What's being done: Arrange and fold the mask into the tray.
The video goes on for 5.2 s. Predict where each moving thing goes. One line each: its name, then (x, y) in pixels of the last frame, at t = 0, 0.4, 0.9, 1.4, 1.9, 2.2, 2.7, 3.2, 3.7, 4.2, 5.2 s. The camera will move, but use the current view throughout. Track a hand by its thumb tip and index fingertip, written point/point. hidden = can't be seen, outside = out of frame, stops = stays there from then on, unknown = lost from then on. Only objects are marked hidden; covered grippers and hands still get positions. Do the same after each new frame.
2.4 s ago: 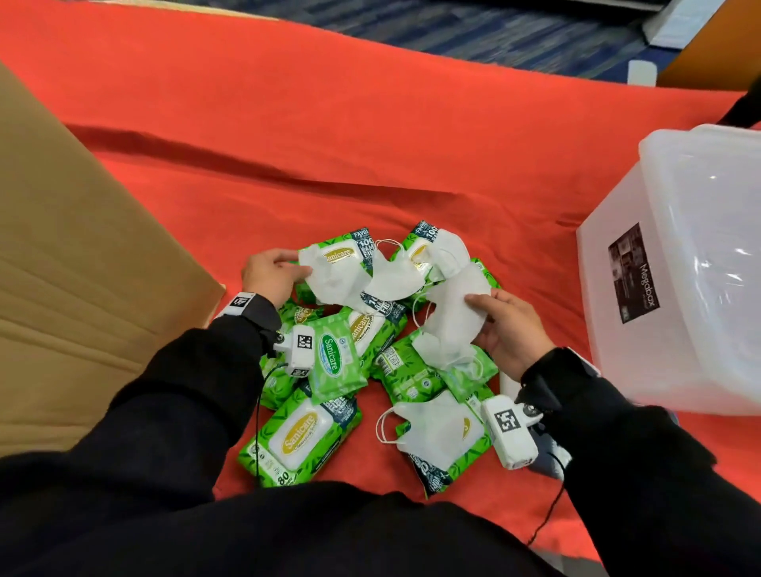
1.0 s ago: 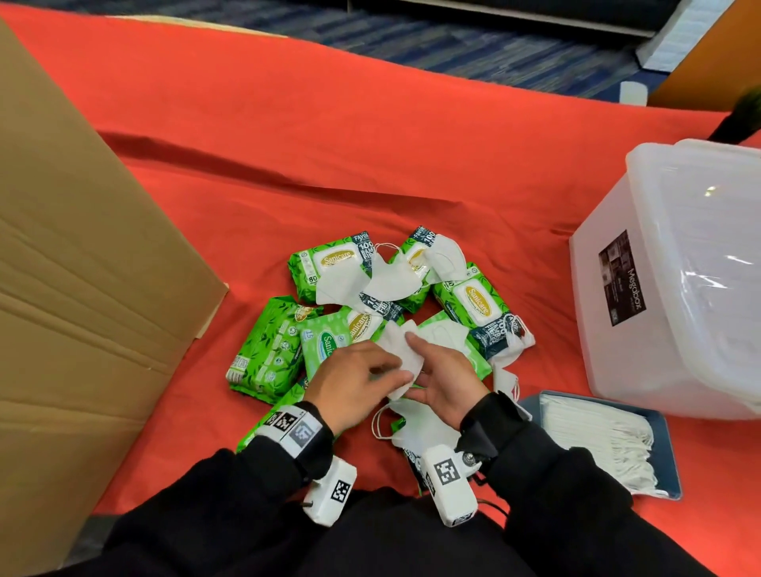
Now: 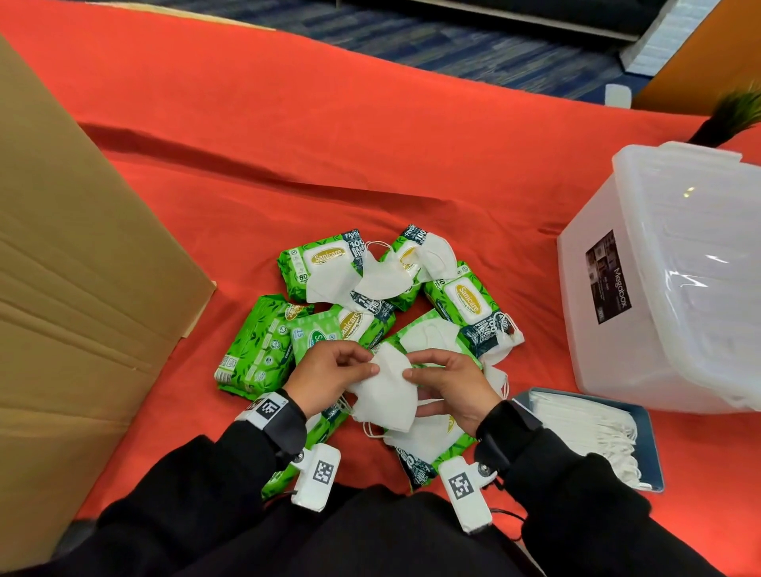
white face mask: (385, 388) (387, 393) (392, 399) (416, 413) (421, 421) (420, 423) (420, 423) (422, 430) (407, 430) stops
white face mask: (430, 337) (430, 337) (430, 337) (430, 337) (430, 337) (430, 337) (430, 337) (430, 337) (430, 337) (425, 358) (439, 321)
left hand: (377, 369)/(371, 363) (377, 382)/(374, 368) (381, 383)/(375, 380) (385, 404)/(378, 393) (387, 409)/(383, 399) (383, 414)/(381, 402) (389, 407)/(380, 397) (407, 402)/(411, 400) (410, 328)/(395, 323) (367, 333)/(365, 327) (376, 278)/(378, 279)
right hand: (403, 375)/(402, 364) (406, 378)/(408, 369) (414, 381)/(413, 373) (441, 406)/(444, 400) (445, 416)/(454, 412) (443, 418)/(453, 412) (440, 416)/(451, 413) (441, 417)/(449, 416) (459, 344)/(464, 345) (424, 342)/(421, 340) (438, 315)/(435, 309)

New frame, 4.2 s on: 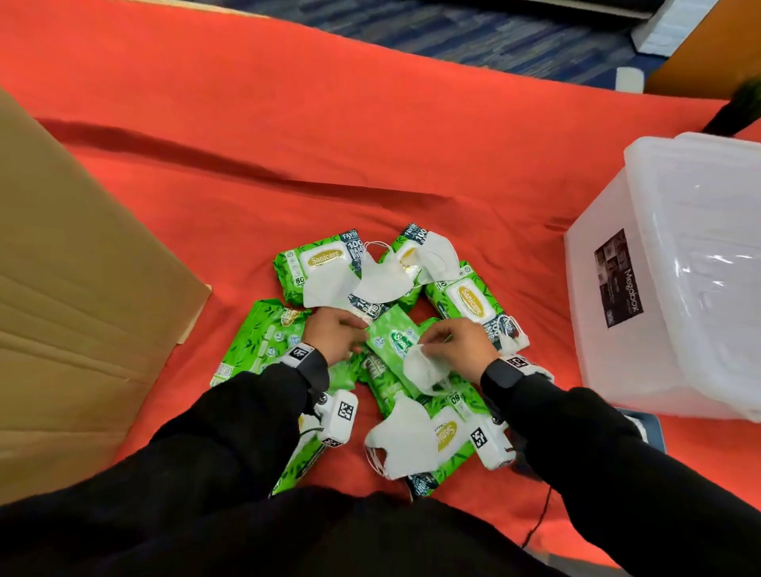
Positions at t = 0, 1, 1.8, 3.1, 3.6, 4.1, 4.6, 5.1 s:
white face mask: (426, 366) (439, 330) (409, 349) (395, 375) (402, 387) (402, 442) (402, 437) (406, 437)
white face mask: (382, 280) (385, 283) (408, 309) hidden hidden hidden hidden hidden
left hand: (365, 339)/(364, 333) (374, 282)/(376, 283) (403, 313)/(405, 308) (386, 347)/(376, 348) (391, 393)/(379, 386) (373, 461)/(366, 458) (377, 450)/(366, 450) (399, 433)/(373, 439)
right hand: (425, 349)/(422, 347) (438, 322)/(436, 315) (418, 307)/(409, 322) (417, 349)/(413, 354) (423, 372)/(422, 370) (424, 427)/(427, 424) (422, 419)/(427, 418) (417, 418)/(421, 406)

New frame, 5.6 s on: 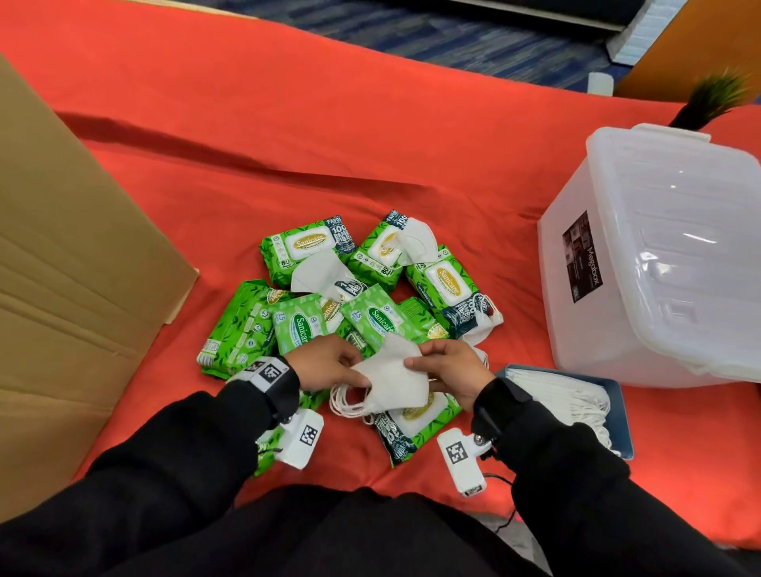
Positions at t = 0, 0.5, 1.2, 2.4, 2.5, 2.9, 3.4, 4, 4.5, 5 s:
white face mask: (391, 376) (390, 349) (405, 351) (383, 352) (383, 352) (383, 352) hidden hidden hidden hidden
white face mask: (483, 321) (483, 321) (482, 323) (409, 313) (404, 314) (390, 307) (389, 361) stops
white face mask: (416, 242) (416, 242) (416, 242) (416, 242) (416, 242) (416, 242) (413, 220) (375, 256) (372, 292) (372, 304)
left hand: (372, 383)/(356, 380) (366, 335)/(357, 338) (387, 381)/(397, 344) (399, 311)/(398, 302) (388, 312)/(391, 302) (370, 286)/(373, 275) (316, 260)/(313, 266) (365, 245)/(358, 250) (362, 277)/(358, 269) (365, 290)/(360, 278)
right hand: (404, 366)/(413, 357) (406, 346)/(416, 341) (480, 322)/(494, 316) (410, 306)/(415, 288) (410, 300)/(415, 287) (412, 229)/(412, 233) (422, 214)/(426, 215) (381, 231)/(390, 230) (389, 281)/(387, 280) (387, 296)/(385, 291)

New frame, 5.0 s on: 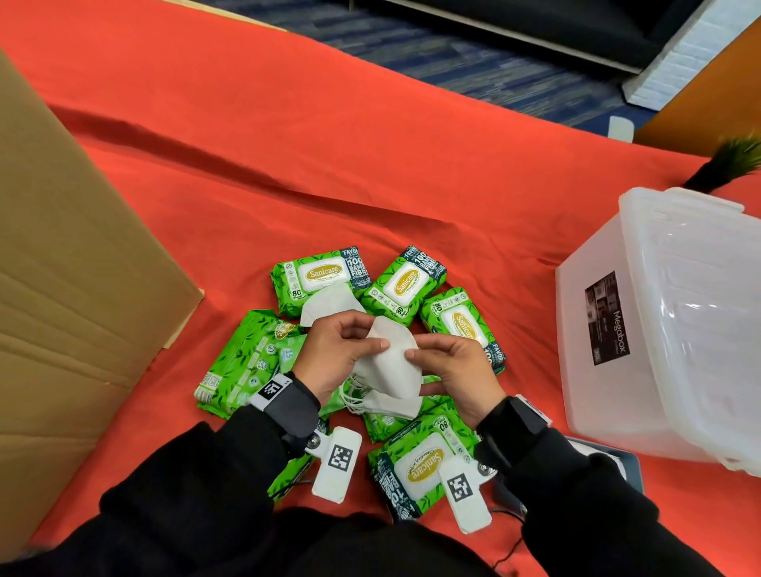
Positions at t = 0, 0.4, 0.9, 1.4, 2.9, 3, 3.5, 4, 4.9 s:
white face mask: (391, 358) (392, 365) (403, 352) (391, 382) (409, 353) (413, 354) (414, 357) (397, 368) (395, 378)
left hand: (385, 343)/(381, 329) (385, 349)/(378, 335) (378, 361)/(369, 352) (354, 377)/(347, 369) (392, 359)/(391, 345) (394, 361)/(395, 347) (395, 375)/(401, 334) (378, 372)/(378, 363) (320, 303)/(306, 301)
right hand: (409, 352)/(406, 346) (409, 349)/(405, 345) (428, 343)/(428, 338) (418, 378)/(423, 374) (412, 368)/(412, 346) (417, 374)/(412, 348) (415, 376)/(406, 355) (407, 375)/(411, 364) (462, 396)/(486, 389)

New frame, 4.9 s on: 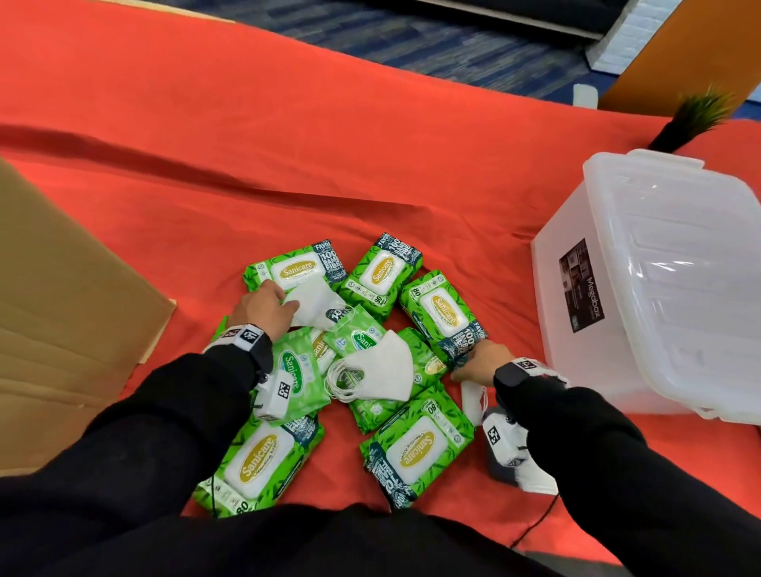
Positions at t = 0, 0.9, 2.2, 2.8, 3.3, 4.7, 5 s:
white face mask: (313, 302) (389, 379) (375, 361) (387, 352) (380, 369) (397, 337) (390, 342)
white face mask: (473, 397) (411, 322) (385, 354) hidden hidden hidden hidden
left hand: (297, 301)/(282, 300) (382, 351)/(383, 348) (368, 339)/(355, 330) (359, 362)/(352, 349) (342, 366)/(335, 359) (374, 342)/(368, 340) (386, 346)/(371, 331)
right hand: (448, 377)/(470, 368) (430, 321)/(432, 315) (394, 347)/(390, 338) (409, 341)/(413, 334) (406, 364)/(409, 358) (413, 341)/(411, 326) (393, 356)/(383, 333)

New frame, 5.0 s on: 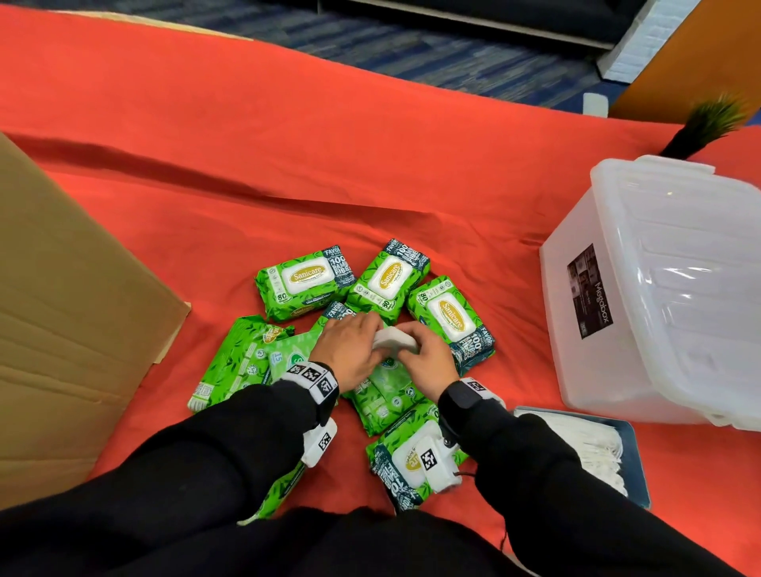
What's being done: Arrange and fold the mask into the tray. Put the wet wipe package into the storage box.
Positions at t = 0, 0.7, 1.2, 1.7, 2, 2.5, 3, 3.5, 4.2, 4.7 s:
white face mask: (394, 340) (414, 363) (616, 434) (643, 468) (641, 471) (703, 496) stops
blue tray of masks: (585, 452) (585, 452) (585, 452) (585, 452) (585, 452) (609, 467) (624, 474) stops
clear plastic storage box with lid: (658, 289) (658, 289) (658, 289) (658, 289) (658, 289) (658, 289) (658, 289) (633, 275) (603, 290) (616, 315)
left hand: (392, 348)/(377, 333) (398, 368)/(391, 361) (617, 443)/(598, 450) (661, 484)/(661, 474) (644, 466)/(656, 463) (588, 431)/(558, 445) (651, 309)/(634, 320) (695, 320)/(640, 299) (575, 149)/(548, 144) (561, 161)/(539, 181)
right hand: (399, 359)/(389, 336) (431, 369)/(423, 362) (637, 443)/(631, 432) (653, 472)/(646, 457) (655, 468)/(653, 462) (690, 457)/(667, 463) outside outside outside outside

